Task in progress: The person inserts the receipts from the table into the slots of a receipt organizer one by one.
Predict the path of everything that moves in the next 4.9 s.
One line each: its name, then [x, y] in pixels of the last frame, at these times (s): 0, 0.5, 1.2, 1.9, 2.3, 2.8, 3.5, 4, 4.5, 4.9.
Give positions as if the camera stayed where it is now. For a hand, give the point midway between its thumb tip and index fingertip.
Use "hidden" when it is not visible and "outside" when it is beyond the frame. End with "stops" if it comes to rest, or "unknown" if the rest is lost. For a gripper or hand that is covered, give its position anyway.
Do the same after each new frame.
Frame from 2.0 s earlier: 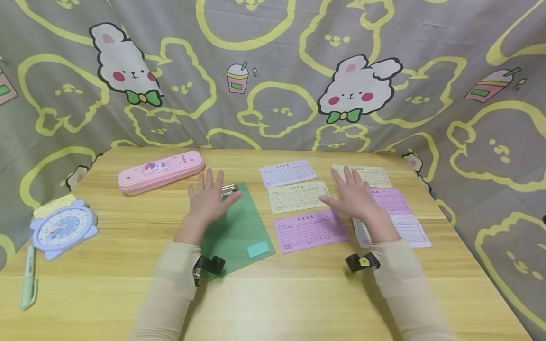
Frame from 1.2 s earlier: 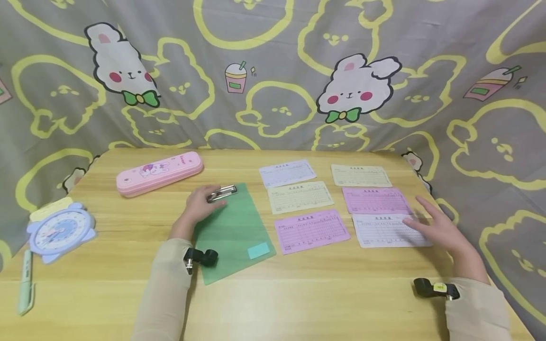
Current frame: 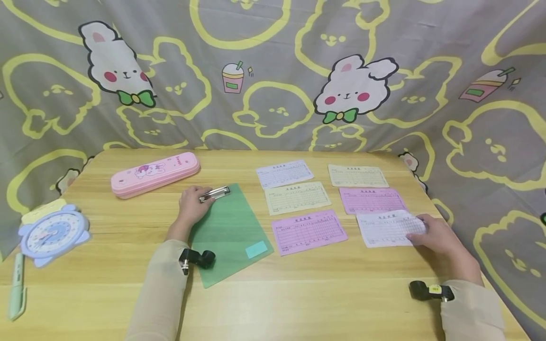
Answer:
white receipt: [391, 228] [397, 232] [351, 199] [267, 205] [239, 214] [224, 213] [220, 212] [217, 210] stops
right hand: [414, 230] [427, 223] [386, 187] [294, 188] [266, 196] [245, 200] [241, 200] [238, 200] stops

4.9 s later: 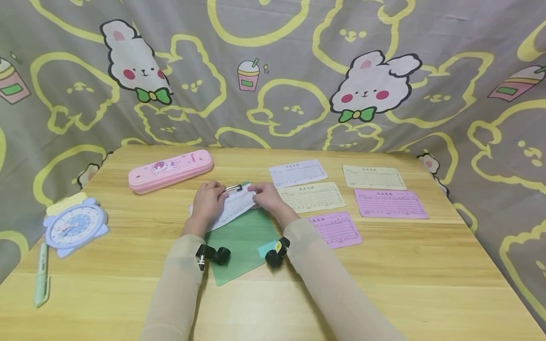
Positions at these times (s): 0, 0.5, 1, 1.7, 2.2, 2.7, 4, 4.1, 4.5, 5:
right hand: [251, 195] [253, 197] [253, 196] [252, 195] [255, 194] [252, 194] [250, 192] [251, 191] [280, 188] [334, 206]

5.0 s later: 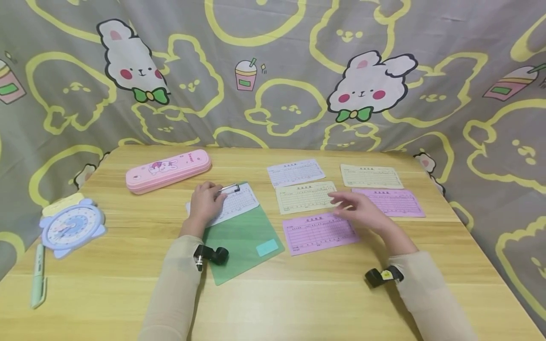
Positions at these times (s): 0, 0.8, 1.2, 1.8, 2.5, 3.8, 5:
purple receipt: [319, 233] [319, 233] [320, 233] [320, 233] [321, 225] [240, 215] [231, 211]
right hand: [332, 205] [341, 226] [342, 224] [343, 222] [345, 210] [263, 200] [252, 202]

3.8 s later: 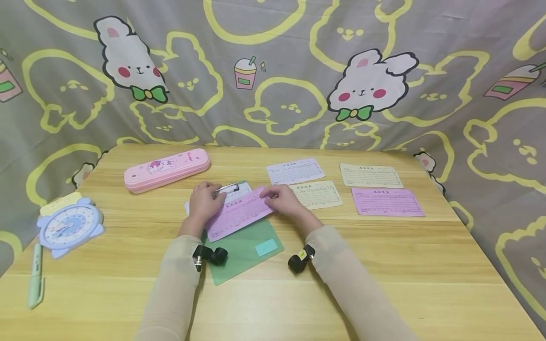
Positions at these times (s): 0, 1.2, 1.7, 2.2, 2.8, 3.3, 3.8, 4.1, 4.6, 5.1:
purple receipt: [239, 215] [230, 211] [230, 209] [230, 208] [228, 204] stops
right hand: [263, 200] [252, 201] [250, 202] [251, 199] [249, 197] [248, 196] [261, 199] [287, 193] [362, 183] [413, 192]

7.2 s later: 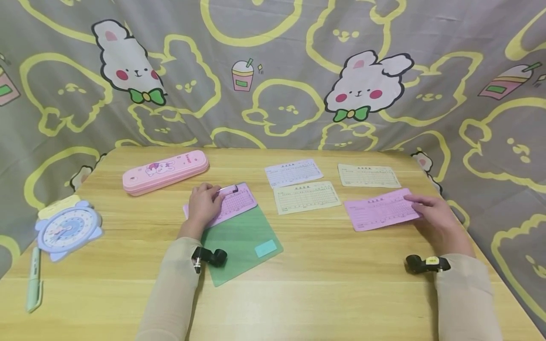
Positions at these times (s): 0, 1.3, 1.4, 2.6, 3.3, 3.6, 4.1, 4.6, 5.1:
purple receipt: hidden [321, 175] [306, 177] [236, 215] [229, 210] [229, 210] [228, 206] stops

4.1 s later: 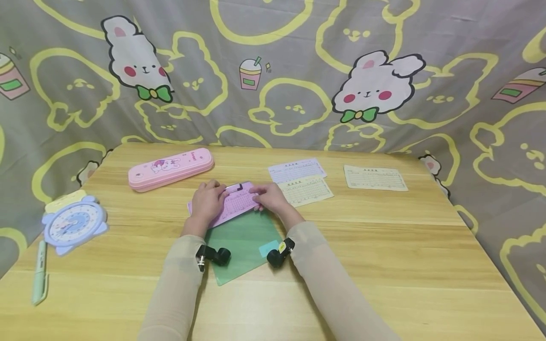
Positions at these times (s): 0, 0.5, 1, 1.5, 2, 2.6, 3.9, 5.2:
right hand: [251, 197] [250, 195] [249, 195] [258, 196] [307, 179] [318, 185] [321, 190] [323, 191]

